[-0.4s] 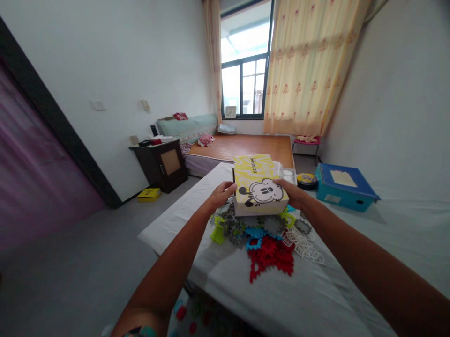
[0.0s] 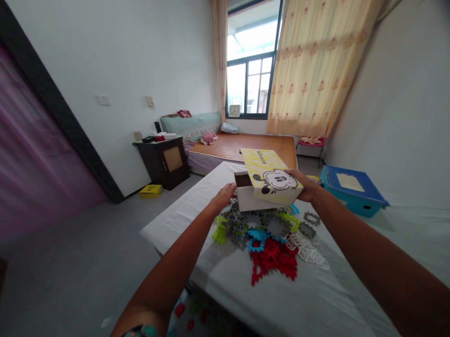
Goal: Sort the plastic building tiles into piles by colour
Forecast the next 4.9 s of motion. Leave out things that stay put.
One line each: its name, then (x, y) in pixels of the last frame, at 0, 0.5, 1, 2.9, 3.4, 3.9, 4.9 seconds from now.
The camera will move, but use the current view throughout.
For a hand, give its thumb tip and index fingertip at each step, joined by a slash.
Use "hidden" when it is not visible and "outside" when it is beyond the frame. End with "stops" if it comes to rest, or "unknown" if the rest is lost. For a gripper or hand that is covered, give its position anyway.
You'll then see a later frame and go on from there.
white cardboard shoebox base: (252, 195) (265, 204) (262, 208) (413, 219) stops
yellow cartoon shoebox lid: (271, 174) (270, 177) (261, 180) (419, 198) (415, 199) stops
heap of mixed-colour plastic tiles: (264, 238) (264, 238) (264, 238) (264, 238) (264, 238) (260, 212) (264, 215)
left hand: (238, 185)/(241, 186) (246, 197)/(247, 188) (248, 191)/(246, 184) (222, 224)/(219, 223) (216, 201)/(213, 203) (222, 204)/(228, 203) (239, 193)/(241, 194)
right hand: (283, 174)/(274, 178) (284, 173)/(278, 179) (278, 176)/(273, 185) (374, 203)/(368, 190) (336, 245)/(328, 216) (273, 240)/(262, 222) (271, 193)/(271, 189)

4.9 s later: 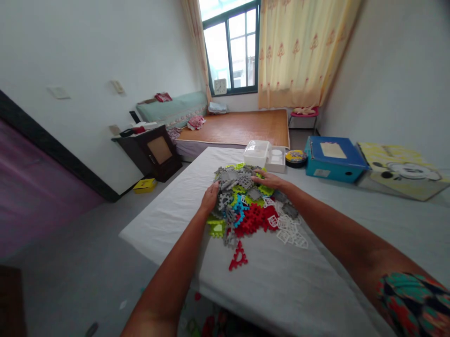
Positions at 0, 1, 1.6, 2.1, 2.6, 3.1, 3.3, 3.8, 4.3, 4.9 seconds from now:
heap of mixed-colour plastic tiles: (246, 201) (292, 221) (294, 226) (293, 226) (302, 227) (296, 226) (294, 227) (301, 227) (296, 222) (313, 213)
left hand: (218, 183)/(222, 183) (348, 210)/(349, 210) (229, 159)/(229, 164) (253, 181)/(253, 178) (317, 206)/(325, 197) (226, 221)/(227, 195) (246, 209)/(247, 191) (315, 208)/(314, 181) (240, 280)/(244, 223) (292, 237)/(308, 215)
right hand: (252, 178)/(254, 172) (334, 197)/(323, 193) (352, 202)/(347, 198) (350, 202)/(344, 199) (354, 205)/(346, 200) (354, 204)/(346, 200) (353, 205)/(347, 200) (357, 205)/(347, 200) (356, 199)/(348, 195) (355, 197)/(347, 194)

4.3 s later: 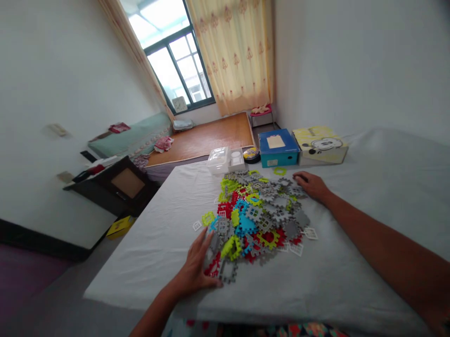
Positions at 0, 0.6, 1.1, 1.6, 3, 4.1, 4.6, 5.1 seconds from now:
heap of mixed-colour plastic tiles: (257, 215) (264, 203) (263, 205) (259, 209) (253, 211) (259, 211) stops
left hand: (218, 289)/(212, 233) (254, 230)/(258, 207) (255, 217)/(256, 196) (231, 200)/(228, 187) (236, 210)/(239, 196) (227, 196)/(232, 194) (231, 196)/(235, 196) (229, 202)/(232, 201)
right hand: (298, 179)/(294, 177) (298, 178)/(293, 176) (321, 167)/(318, 158) (312, 229)/(306, 190) (259, 221)/(250, 210) (288, 194)/(284, 185) (293, 189)/(287, 188) (306, 188)/(296, 187)

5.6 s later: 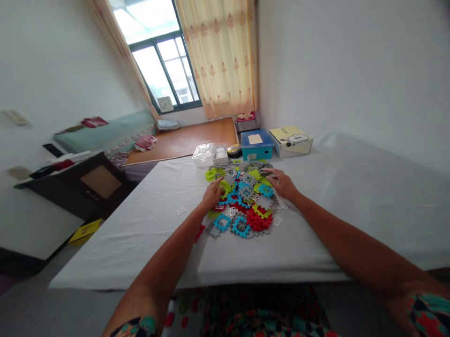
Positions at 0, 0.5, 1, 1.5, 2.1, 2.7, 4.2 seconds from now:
grey square tile: hidden (242, 176) (297, 162) (293, 162) (288, 162) stops
grey square tile: hidden hidden (275, 176) (277, 170) (299, 162) (286, 159) (286, 159)
left hand: (222, 188)/(223, 180) (214, 184)/(217, 183) (214, 185)/(217, 183) (214, 185)/(217, 184) (215, 185)/(217, 183) stops
right hand: (267, 178)/(262, 172) (246, 179)/(246, 175) (304, 160)/(304, 158) (275, 172)/(274, 168) (298, 165)/(302, 160) (273, 178)/(270, 173) (266, 170)/(264, 168)

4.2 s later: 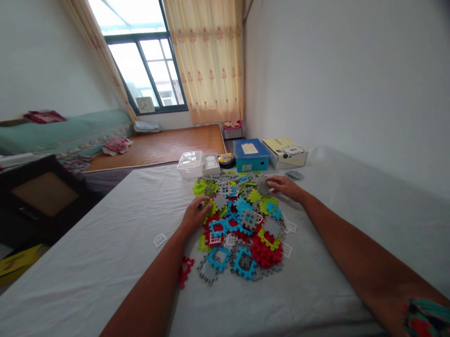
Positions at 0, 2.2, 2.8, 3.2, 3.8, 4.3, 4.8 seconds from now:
grey plastic tile: (264, 186) (305, 178) (298, 174) stops
left hand: (211, 204)/(211, 201) (210, 203)/(211, 201) (209, 203)/(211, 201) (209, 203)/(211, 201) (207, 200)/(209, 192) (207, 199)/(208, 191) (201, 198)/(204, 192)
right hand: (268, 184)/(264, 182) (308, 173)/(311, 170) (302, 181)/(298, 173) (272, 178)/(269, 172) (239, 174)/(239, 174) (271, 205)/(269, 199) (256, 186)/(250, 179)

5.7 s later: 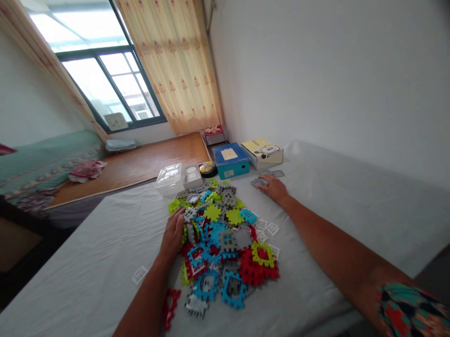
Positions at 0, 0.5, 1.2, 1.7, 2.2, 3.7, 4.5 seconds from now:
grey frame tile: hidden hidden (240, 194) (241, 200) (278, 174) stops
right hand: (258, 183)/(259, 179) (258, 188)/(252, 183) (240, 193)/(237, 191) (249, 195)/(245, 194) (284, 175)/(283, 172) (264, 184)/(256, 180) (229, 212)/(225, 200)

